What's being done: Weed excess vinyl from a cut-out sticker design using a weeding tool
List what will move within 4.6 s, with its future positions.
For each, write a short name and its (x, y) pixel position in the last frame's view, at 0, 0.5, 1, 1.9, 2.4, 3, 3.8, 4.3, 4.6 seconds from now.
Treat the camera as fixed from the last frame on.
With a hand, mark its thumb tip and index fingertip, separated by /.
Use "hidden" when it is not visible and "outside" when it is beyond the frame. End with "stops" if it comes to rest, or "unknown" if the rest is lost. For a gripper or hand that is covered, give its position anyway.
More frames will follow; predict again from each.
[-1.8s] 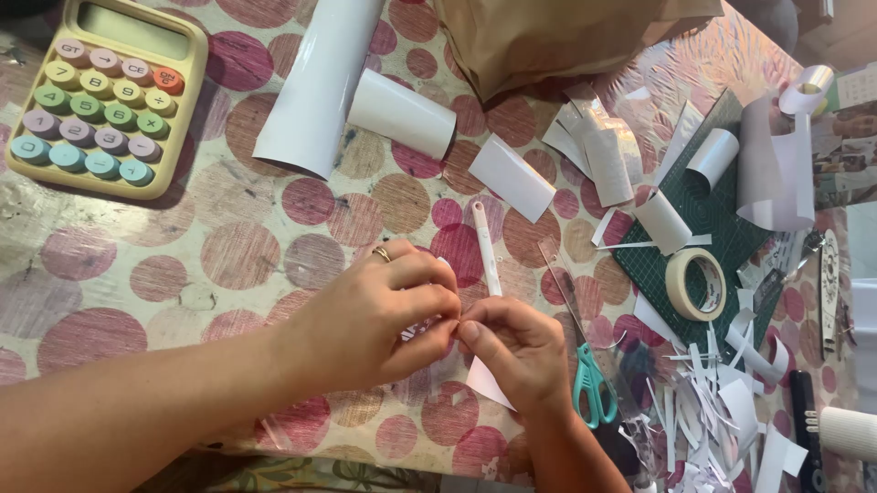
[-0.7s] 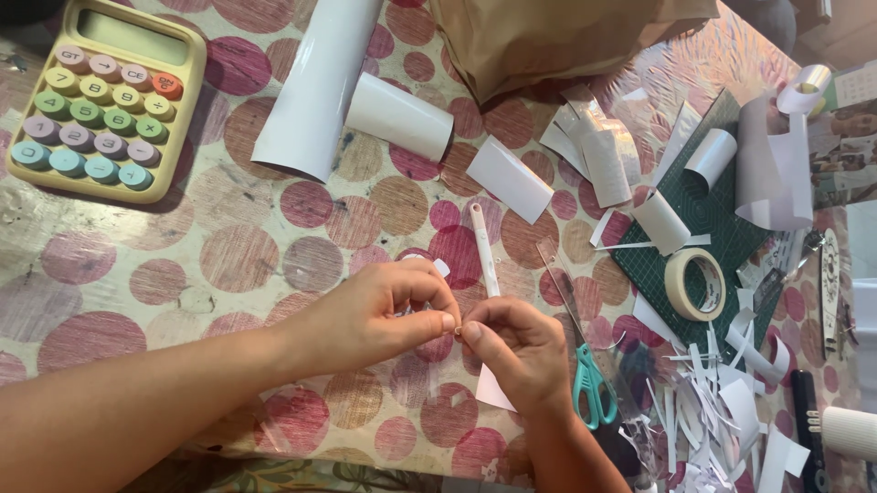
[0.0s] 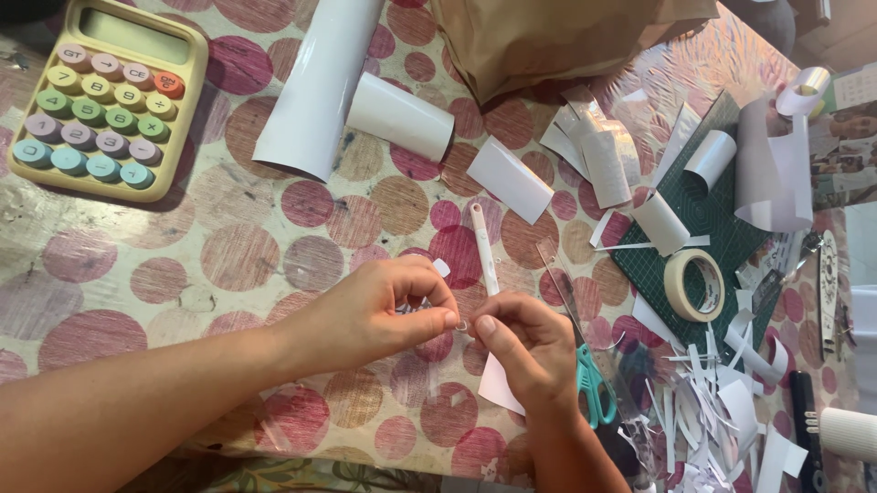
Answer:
white vinyl logo sticker on clear backing: (417, 304) (417, 304) (417, 304) (386, 295) (385, 266) (399, 254) stops
left hand: (457, 318)/(446, 332) (460, 316)/(453, 329) (452, 306)/(451, 315) (375, 286)/(397, 294) (352, 286)/(385, 316) (386, 318)/(380, 327) (382, 324)/(376, 315) (385, 315)/(378, 301) (391, 318)/(384, 329)
right hand: (482, 321)/(475, 324) (472, 327)/(470, 330) (481, 322)/(477, 321) (463, 307)/(448, 303) (456, 313)/(437, 308) (451, 315)/(432, 303) (458, 320)/(432, 302) (454, 316)/(430, 300) (453, 312)/(429, 301)

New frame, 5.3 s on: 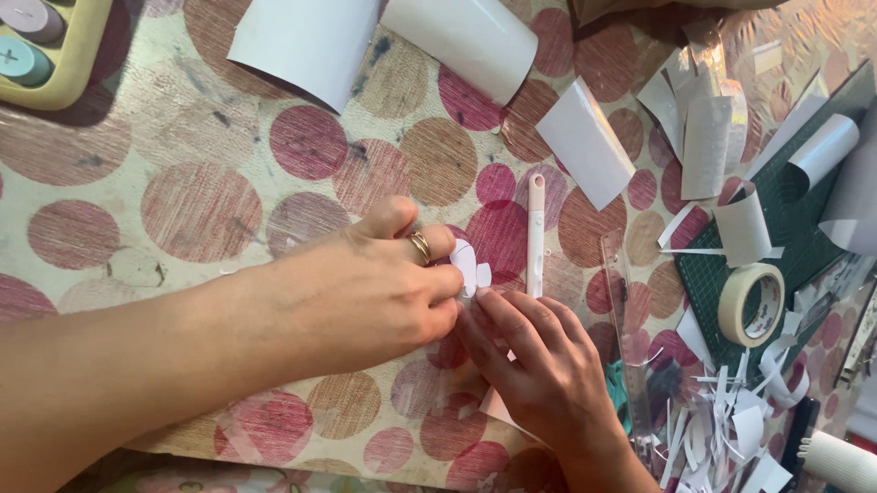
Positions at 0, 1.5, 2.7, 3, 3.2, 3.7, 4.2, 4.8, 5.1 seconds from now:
white weeding tool: (534, 255) (532, 262) (589, 320) (590, 320) (589, 320) (590, 320) (590, 318) (589, 318) (611, 308)
left hand: (420, 313)/(411, 314) (402, 303)/(413, 313) (400, 299)/(406, 319) (400, 298)/(407, 319) (399, 297)/(406, 317) (397, 297)/(405, 318) (398, 291)/(408, 317) (408, 283)/(460, 298) (413, 287)/(447, 301)
right hand: (488, 327)/(463, 310) (528, 287)/(551, 256) (548, 326)/(548, 318) (547, 323)/(550, 312) (547, 320)/(550, 313) (549, 320)/(550, 313) (545, 317)/(547, 316) (545, 318)/(547, 314) (585, 311)/(575, 292)

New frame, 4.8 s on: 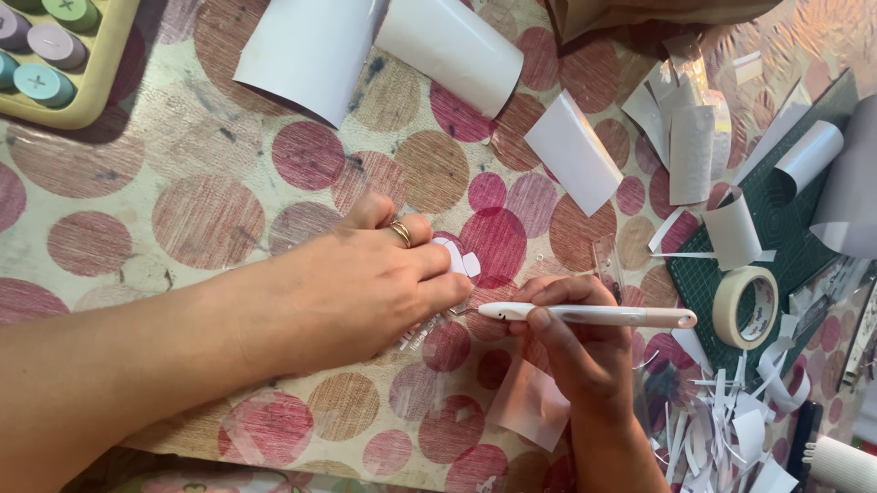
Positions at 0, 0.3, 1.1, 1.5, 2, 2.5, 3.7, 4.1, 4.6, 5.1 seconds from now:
white weeding tool: (580, 314) (601, 305) (579, 342) (579, 339) (577, 342) (585, 344) (578, 340) (582, 335) (587, 336) (610, 338)
left hand: (404, 283)/(456, 298) (410, 286)/(443, 300) (400, 304)/(393, 322) (404, 306)/(393, 321) (410, 310)/(397, 321) (398, 301)/(393, 321) (403, 305)/(397, 321) (404, 306)/(397, 321) (397, 303)/(393, 320) (393, 298)/(390, 317)
right hand: (537, 314)/(539, 309) (575, 307)/(566, 289) (502, 329)/(516, 319) (500, 329)/(512, 317) (500, 331)/(512, 320) (505, 333)/(516, 327) (497, 331)/(510, 321) (505, 329)/(512, 318) (507, 331)/(516, 321) (537, 331)/(535, 312)

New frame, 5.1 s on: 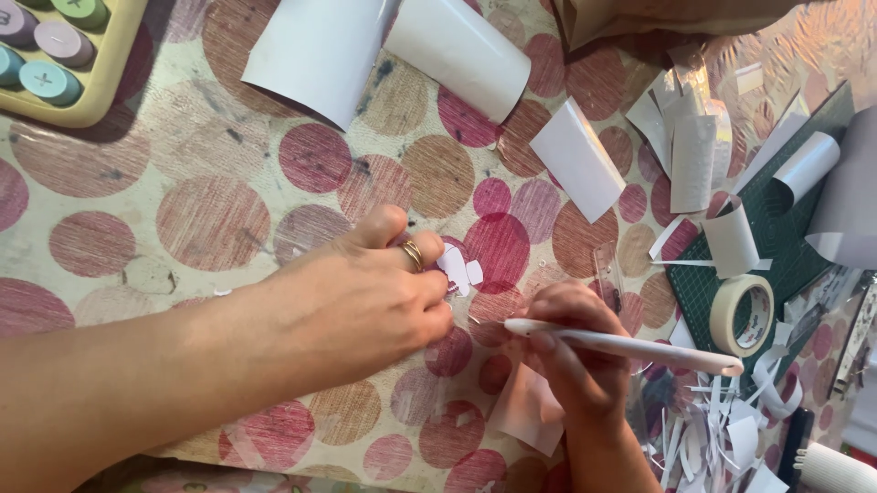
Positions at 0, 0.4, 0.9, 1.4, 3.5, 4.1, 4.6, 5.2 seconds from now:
white weeding tool: (614, 344) (588, 346) (587, 344) (617, 324) (579, 350) (581, 344) (599, 335) (641, 343)
white vinyl logo sticker on clear backing: (455, 286) (454, 287) (456, 287) (457, 283) (455, 284) (454, 284) (458, 284) (440, 303)
left hand: (397, 300)/(393, 318) (403, 304)/(397, 320) (394, 307)/(391, 326) (405, 298)/(404, 306) (395, 304)/(399, 323) (394, 263)/(396, 263) (391, 301)/(410, 321) (395, 347)/(461, 298)
right hand: (541, 335)/(539, 316) (507, 333)/(510, 325) (507, 333)/(510, 325) (529, 315)/(541, 304) (492, 326)/(519, 331) (494, 323)/(518, 328) (519, 317)/(540, 323) (569, 309)/(586, 315)

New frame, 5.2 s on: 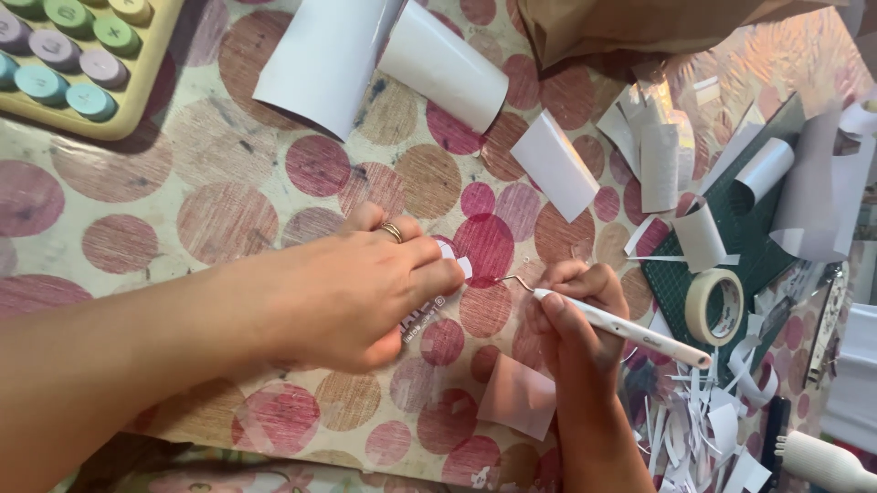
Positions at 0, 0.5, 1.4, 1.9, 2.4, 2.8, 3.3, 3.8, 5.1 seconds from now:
white weeding tool: (615, 325) (617, 397) (661, 375) (581, 346) (540, 329) (534, 326) (559, 331) (562, 342) (601, 326)
white vinyl logo sticker on clear backing: (433, 297) (424, 289) (424, 289) (424, 289) (420, 292) (423, 290) (413, 288) (401, 300) (409, 282)
left hand: (393, 338)/(452, 293) (476, 328)/(493, 310) (409, 116)/(453, 90) (400, 213)/(424, 211) (401, 249)/(392, 265) (387, 241)/(392, 263) (378, 246)/(389, 262) (460, 272)/(426, 278) (381, 272)/(386, 271)
right hand: (550, 298)/(566, 303) (524, 360)/(552, 346) (592, 314)/(608, 310) (510, 297)/(522, 285) (466, 298)/(483, 300) (464, 291)/(479, 294) (495, 288)/(513, 296) (505, 307)/(521, 304) (525, 306)/(537, 296)

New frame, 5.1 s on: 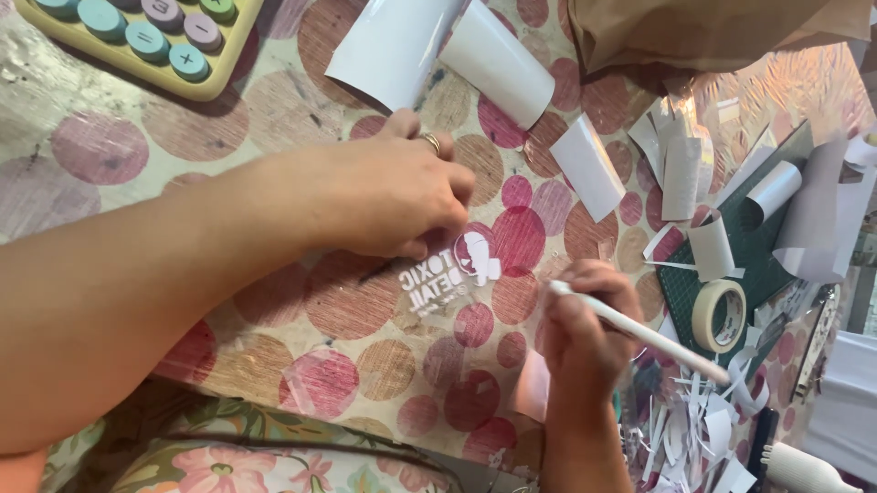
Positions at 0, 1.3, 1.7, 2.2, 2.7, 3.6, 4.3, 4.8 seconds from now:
white weeding tool: (632, 327) (561, 334) (566, 321) (580, 318) (606, 328) (606, 336) (571, 331) (568, 336)
left hand: (422, 261)/(426, 260) (426, 271)/(424, 269) (425, 232)/(419, 259) (426, 248)/(429, 269) (439, 273)/(475, 249) (469, 152)/(421, 155) (433, 261)/(437, 278) (427, 263)/(424, 276)
right hand: (557, 304)/(570, 295) (488, 290)/(510, 304) (494, 291)/(518, 303) (515, 299)/(529, 308) (556, 299)/(569, 309) (547, 298)/(561, 299) (495, 297)/(519, 310) (492, 295)/(516, 310)

